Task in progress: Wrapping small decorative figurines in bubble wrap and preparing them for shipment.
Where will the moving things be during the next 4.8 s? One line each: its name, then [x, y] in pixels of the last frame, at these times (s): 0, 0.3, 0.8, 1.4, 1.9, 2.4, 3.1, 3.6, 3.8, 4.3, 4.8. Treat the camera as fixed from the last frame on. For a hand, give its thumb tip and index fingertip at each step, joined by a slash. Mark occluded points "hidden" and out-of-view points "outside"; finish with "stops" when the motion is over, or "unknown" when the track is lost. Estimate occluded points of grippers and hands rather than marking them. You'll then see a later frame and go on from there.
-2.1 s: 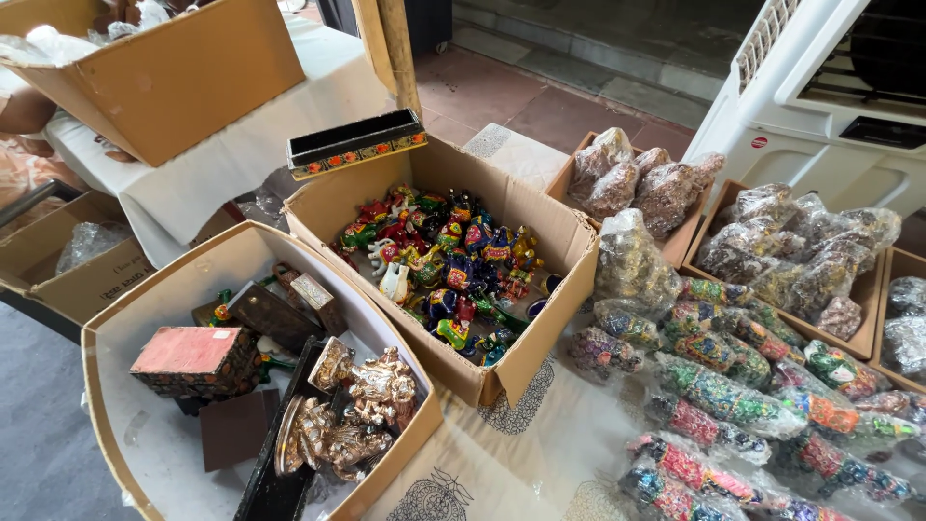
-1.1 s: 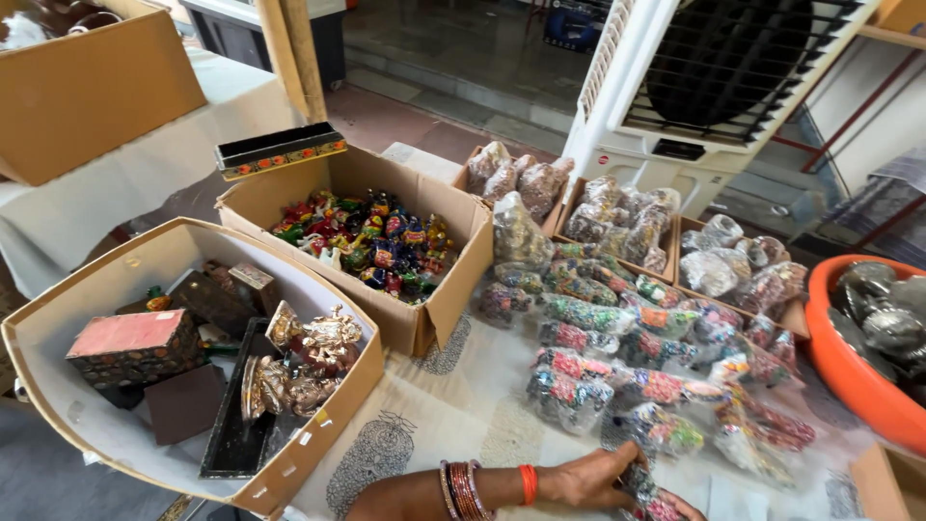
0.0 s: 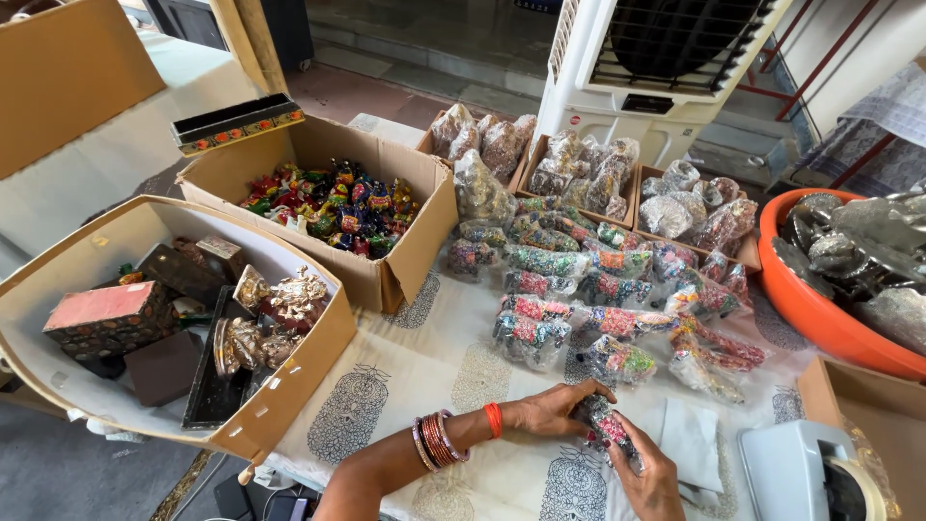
plastic-wrapped pink and dark beaded figurine: [608, 427] [614, 437] [623, 442] [587, 416] [509, 339] [488, 315] [470, 281] [479, 276] [481, 278] [482, 275] [470, 276]
left hand: [591, 438]/[613, 398] [599, 446]/[618, 412] [606, 449]/[629, 419] [574, 427]/[591, 382] [495, 360]/[479, 294] [497, 360]/[477, 310] [460, 293]/[464, 268] [456, 289]/[471, 265] [453, 281]/[472, 265] [461, 287]/[471, 258] [472, 309]/[475, 283]
right hand: [612, 445]/[619, 412] [623, 458]/[627, 427] [622, 456]/[635, 430] [592, 436]/[594, 405] [516, 367]/[517, 335] [523, 381]/[508, 321] [500, 412]/[491, 407] stops

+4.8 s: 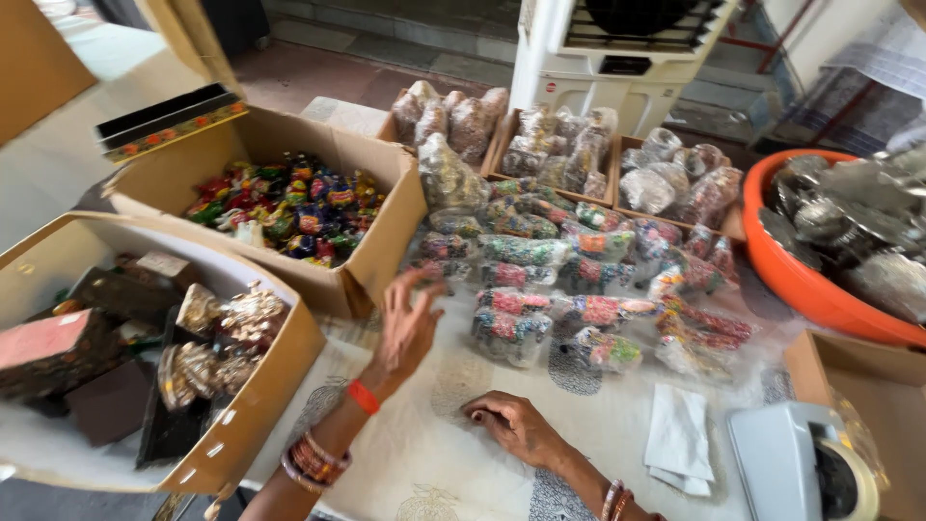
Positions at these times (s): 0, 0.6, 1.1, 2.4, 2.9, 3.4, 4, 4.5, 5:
small brass deity idol: [239, 313] [239, 313] [239, 313] [516, 477] [596, 440] [578, 424] [566, 403] [552, 445] [565, 416]
folded white cloth: [679, 439] [679, 439] [679, 439] [679, 439] [666, 417] [660, 420] [554, 423] [578, 417] [583, 461]
left hand: [440, 312]/[439, 284] [195, 442]/[196, 418] [206, 340]/[189, 282] [484, 491]/[475, 481] [580, 446]/[601, 423] [559, 395]/[597, 423] [536, 389]/[567, 408] stops
right hand: [473, 420]/[464, 414] [491, 416]/[481, 405] [505, 414]/[498, 400] [517, 441]/[508, 421] [629, 439]/[644, 396] [650, 449]/[646, 408] [568, 455]/[546, 431] [597, 440]/[579, 412] [670, 465]/[677, 423]

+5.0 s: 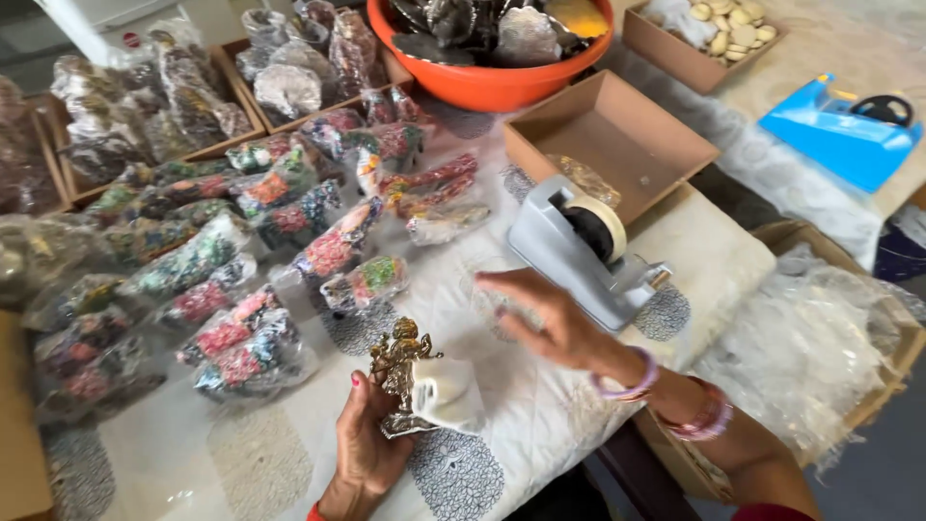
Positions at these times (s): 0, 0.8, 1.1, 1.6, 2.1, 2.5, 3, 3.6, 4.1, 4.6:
small brass deity idol: [402, 370] [411, 359] [405, 355] [396, 370] [393, 385] [401, 379] [403, 396] [389, 359] [397, 387] [418, 389]
folded white cloth: [446, 394] [446, 401] [443, 398] [408, 389] [369, 344] [388, 314] [377, 374] [390, 386] [386, 364] [403, 313]
left hand: [355, 374]/[406, 358] [400, 383]/[404, 364] [389, 380]/[402, 358] [352, 368]/[393, 353] [356, 366]/[395, 359] [374, 368]/[403, 363] [374, 364]/[402, 354] [365, 363]/[388, 347] [370, 365]/[384, 346] [391, 374]/[410, 358]
right hand: [504, 332]/[480, 295] [669, 155]/[642, 146] [630, 170]/[629, 158] [456, 395]/[418, 380] [422, 362]/[385, 356] [434, 354]/[405, 349] [428, 396]/[395, 394] [439, 404]/[405, 401] [433, 381]/[406, 377] [448, 352]/[424, 351]

